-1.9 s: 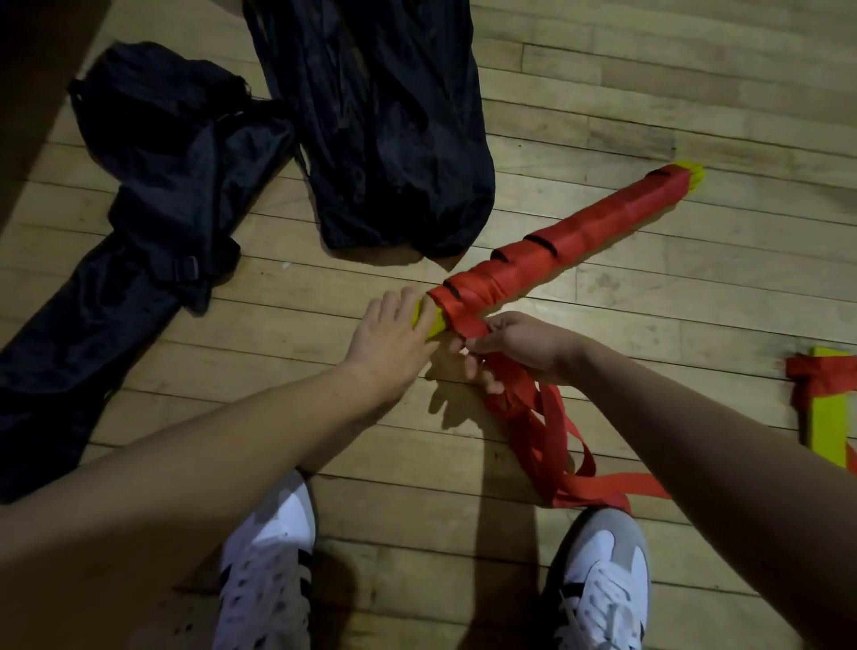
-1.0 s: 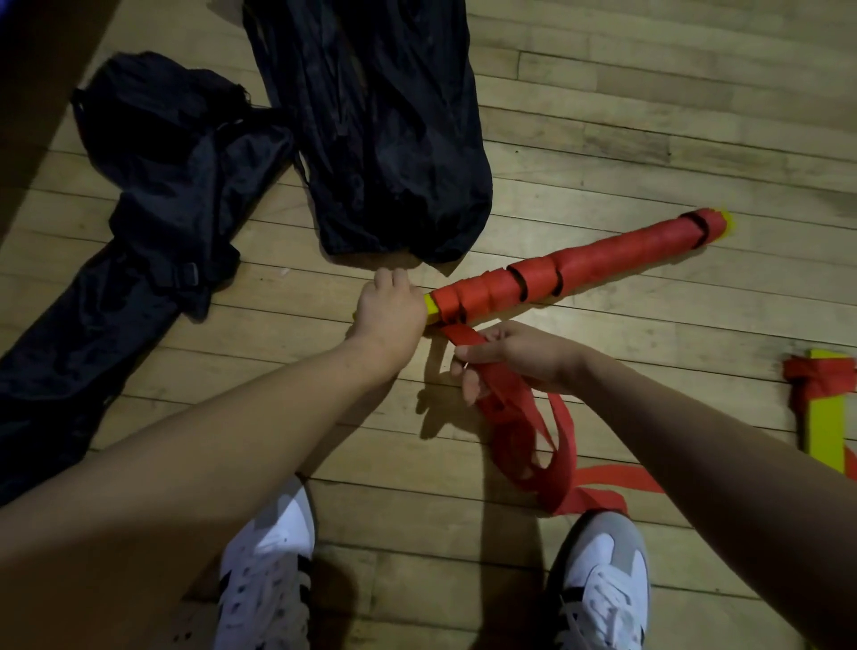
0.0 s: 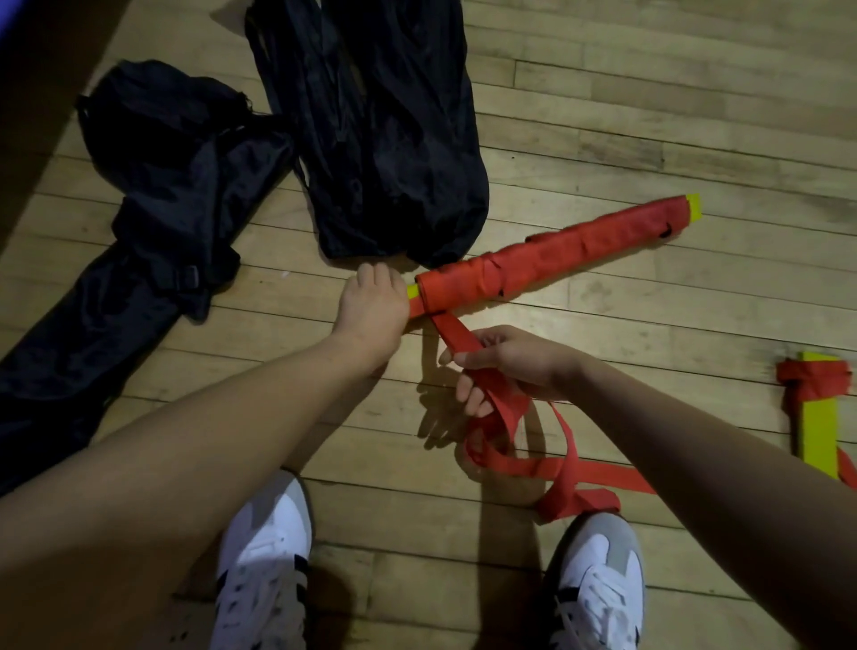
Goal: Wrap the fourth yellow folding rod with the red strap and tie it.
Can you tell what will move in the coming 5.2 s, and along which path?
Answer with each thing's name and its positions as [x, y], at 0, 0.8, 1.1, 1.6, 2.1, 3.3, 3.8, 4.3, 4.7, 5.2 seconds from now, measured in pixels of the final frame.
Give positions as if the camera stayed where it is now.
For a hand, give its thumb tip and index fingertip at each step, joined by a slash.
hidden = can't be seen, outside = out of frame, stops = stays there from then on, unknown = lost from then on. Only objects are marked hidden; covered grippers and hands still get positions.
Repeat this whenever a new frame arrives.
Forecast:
yellow folding rod wrapped in red strap: [546, 256] [552, 278] [558, 300] [567, 312] [514, 237] [520, 259] [525, 265] [537, 279] [518, 252] [520, 258]
left hand: [389, 313]/[382, 268] [391, 347]/[401, 317] [387, 365]/[412, 336] [404, 340]/[411, 311] [398, 332]/[394, 289] [389, 361]/[387, 327] [402, 344]/[385, 295] [399, 364]/[406, 326] [359, 322]/[365, 288] [376, 351]/[387, 315]
right hand: [454, 362]/[440, 364] [445, 350]/[444, 364] [452, 359]/[447, 368] [456, 345]/[457, 367] [443, 311]/[440, 332] [433, 373]/[420, 357] [438, 388]/[433, 391] [435, 391]/[429, 390] [434, 373]/[418, 361] [431, 367]/[427, 379]

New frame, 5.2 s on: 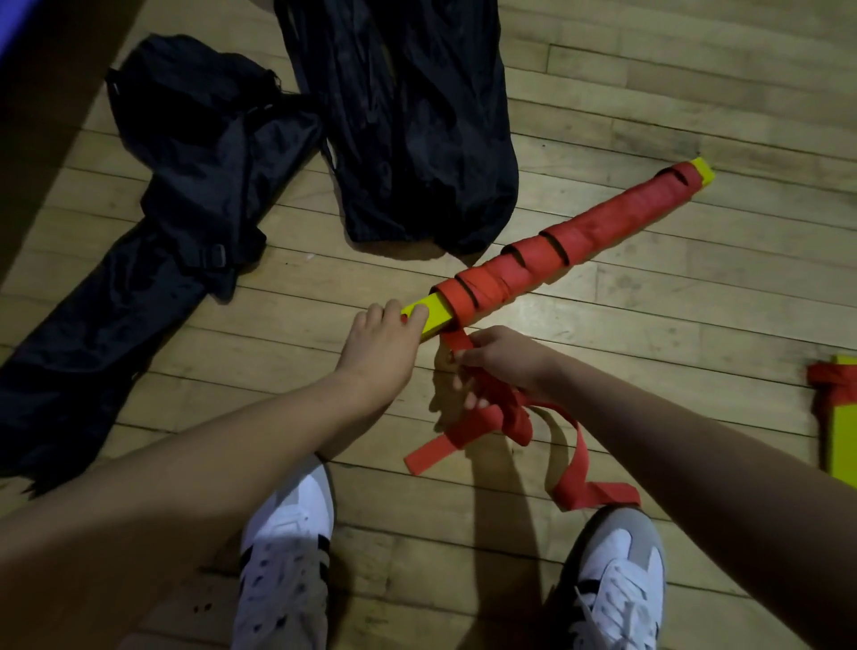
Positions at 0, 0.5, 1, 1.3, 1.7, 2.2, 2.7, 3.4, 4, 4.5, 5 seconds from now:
yellow folding rod wrapped in red strap: [553, 248] [572, 277] [565, 249] [561, 226] [561, 241] [581, 263] [583, 263] [575, 244] [581, 268] [583, 269] [590, 289]
left hand: [401, 337]/[413, 302] [426, 356]/[429, 318] [415, 318]/[414, 285] [403, 297]/[415, 271] [422, 330]/[429, 283] [456, 353]/[446, 316] [446, 336]/[431, 302] [442, 324]/[428, 281] [445, 348]/[441, 302] [424, 331]/[432, 298] [446, 357]/[449, 316]
right hand: [458, 356]/[453, 367] [462, 363]/[456, 377] [457, 364]/[452, 365] [469, 321]/[460, 344] [466, 324]/[457, 340] [471, 351]/[461, 357] [479, 356]/[477, 370] [489, 336]/[484, 350] [477, 365]/[468, 353] [477, 367]/[474, 362] [484, 378]/[472, 378]

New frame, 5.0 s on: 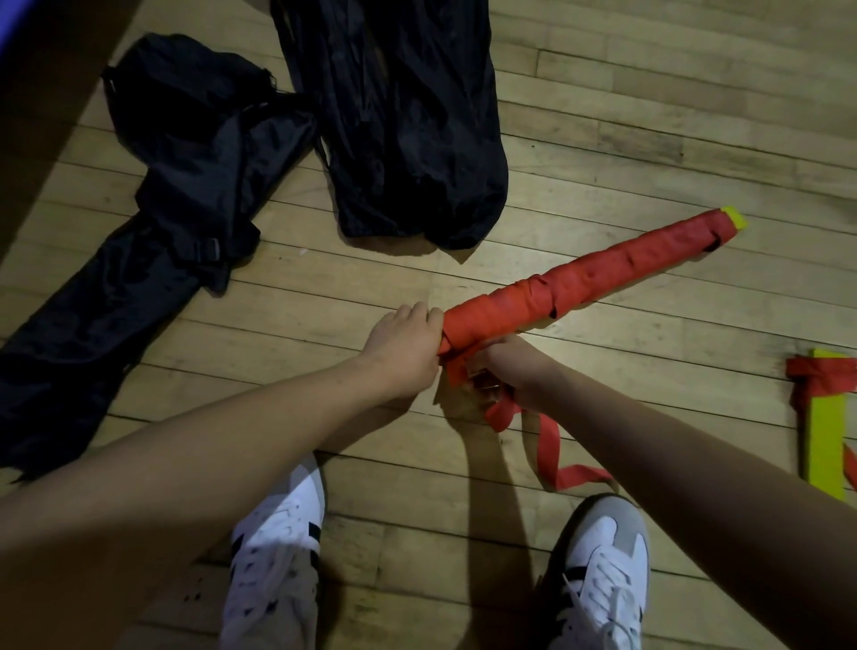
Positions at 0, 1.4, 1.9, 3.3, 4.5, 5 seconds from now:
yellow folding rod wrapped in red strap: [576, 281] [585, 294] [588, 307] [538, 264] [525, 238] [532, 246]
left hand: [436, 349]/[440, 309] [417, 327]/[423, 288] [418, 335]/[423, 293] [387, 317]/[384, 290] [400, 329]/[392, 290] [404, 334]/[397, 295]
right hand: [474, 369]/[462, 368] [474, 342]/[471, 340] [459, 339]/[464, 322] [448, 340]/[444, 316] [444, 359]/[433, 361] [443, 333]/[436, 354]

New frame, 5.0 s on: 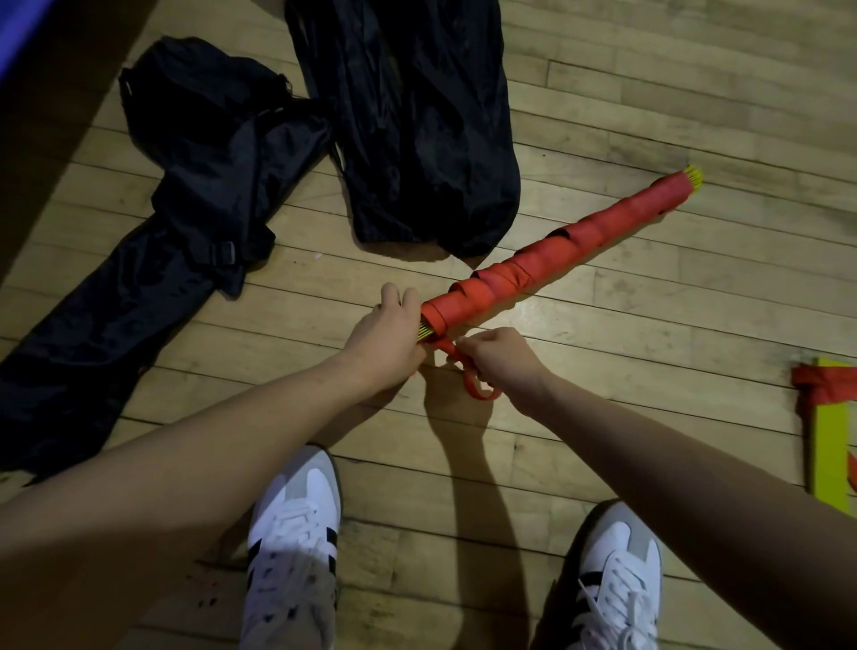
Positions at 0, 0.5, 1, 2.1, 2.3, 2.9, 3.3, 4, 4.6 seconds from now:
yellow folding rod wrapped in red strap: [549, 255] [556, 271] [562, 268] [560, 303] [557, 302] [551, 299] [551, 299] [561, 308] [563, 323]
left hand: [420, 340]/[413, 300] [435, 371]/[423, 319] [423, 346]/[418, 306] [391, 339]/[390, 299] [369, 358]/[397, 292] [374, 346]/[387, 293] [377, 316]/[364, 299] [399, 306]/[411, 304] [401, 357]/[403, 318]
right hand: [459, 339]/[452, 360] [463, 368]/[464, 368] [468, 353]/[471, 348] [393, 266]/[395, 248] [389, 263]/[386, 240] [406, 340]/[396, 295] [405, 347]/[400, 303] [426, 364]/[415, 305] [405, 362]/[415, 309]

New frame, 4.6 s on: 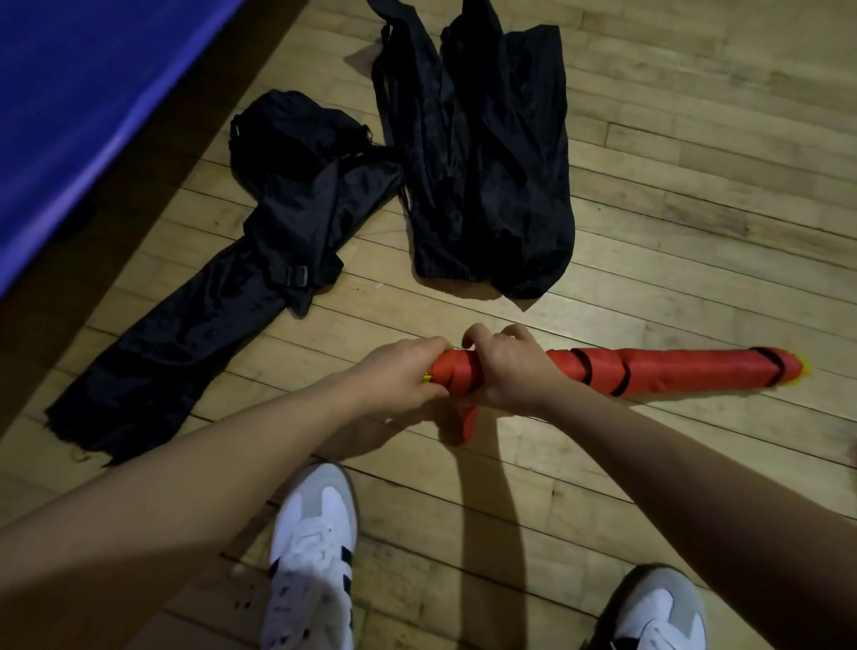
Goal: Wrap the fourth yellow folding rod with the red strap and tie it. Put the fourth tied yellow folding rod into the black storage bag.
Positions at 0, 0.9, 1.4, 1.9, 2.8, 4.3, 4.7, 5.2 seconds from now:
yellow folding rod wrapped in red strap: [605, 371] [592, 335] [572, 311] stops
long black storage bag: [272, 257] [272, 257] [255, 265] [258, 268] [264, 238] [321, 235] [316, 228] [294, 157]
left hand: [451, 387]/[456, 351] [399, 322]/[404, 293] [284, 297]/[272, 273] [267, 309]/[271, 301] [342, 266]/[347, 249] [322, 232]/[293, 204] [316, 212]/[312, 203] [287, 31]/[292, 13]
right hand: [453, 392]/[467, 343] [440, 314]/[438, 298] [319, 289]/[293, 257] [318, 278]/[306, 268] [405, 220]/[396, 215] [343, 229]/[349, 187] [348, 209]/[350, 213] [331, 53]/[338, 38]

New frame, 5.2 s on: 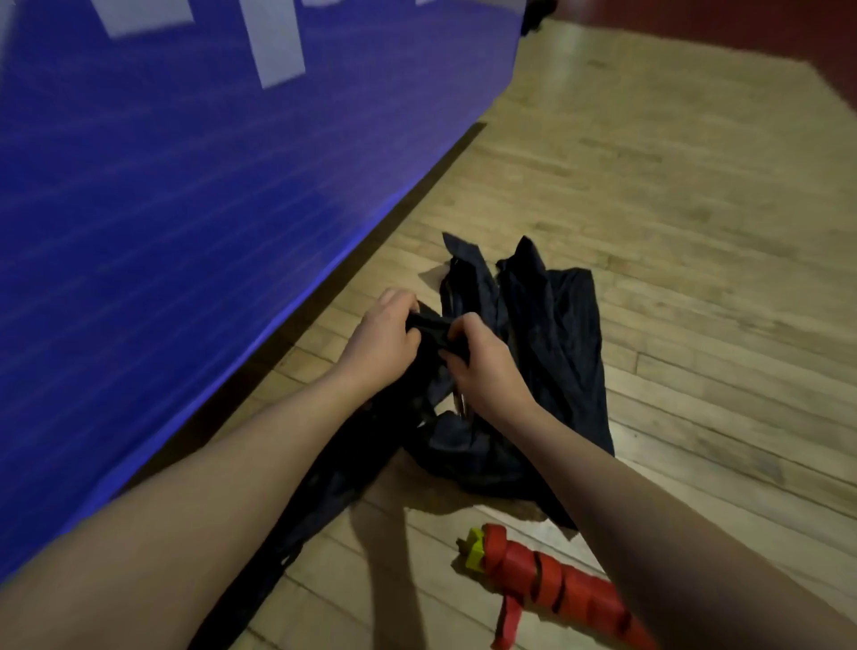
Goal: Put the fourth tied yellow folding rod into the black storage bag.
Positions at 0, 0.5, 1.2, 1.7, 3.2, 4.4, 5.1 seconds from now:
yellow folding rod wrapped in red strap: [616, 612] [616, 612] [616, 612] [616, 612] [691, 646] [642, 629] [550, 638]
long black storage bag: [395, 409] [417, 383] [390, 420] [385, 430] [398, 434] [404, 436] [408, 418]
left hand: [411, 329]/[416, 319] [441, 266]/[447, 259] [490, 457]/[476, 418] [429, 489]/[464, 467] [456, 548]/[478, 471] [515, 521]/[509, 483] [461, 521]/[476, 500]
right hand: [441, 350]/[449, 344] [497, 300]/[488, 279] [498, 427]/[490, 425] [534, 458]/[516, 443] [520, 568]/[514, 503] [538, 563]/[540, 531] [488, 525]/[507, 500]

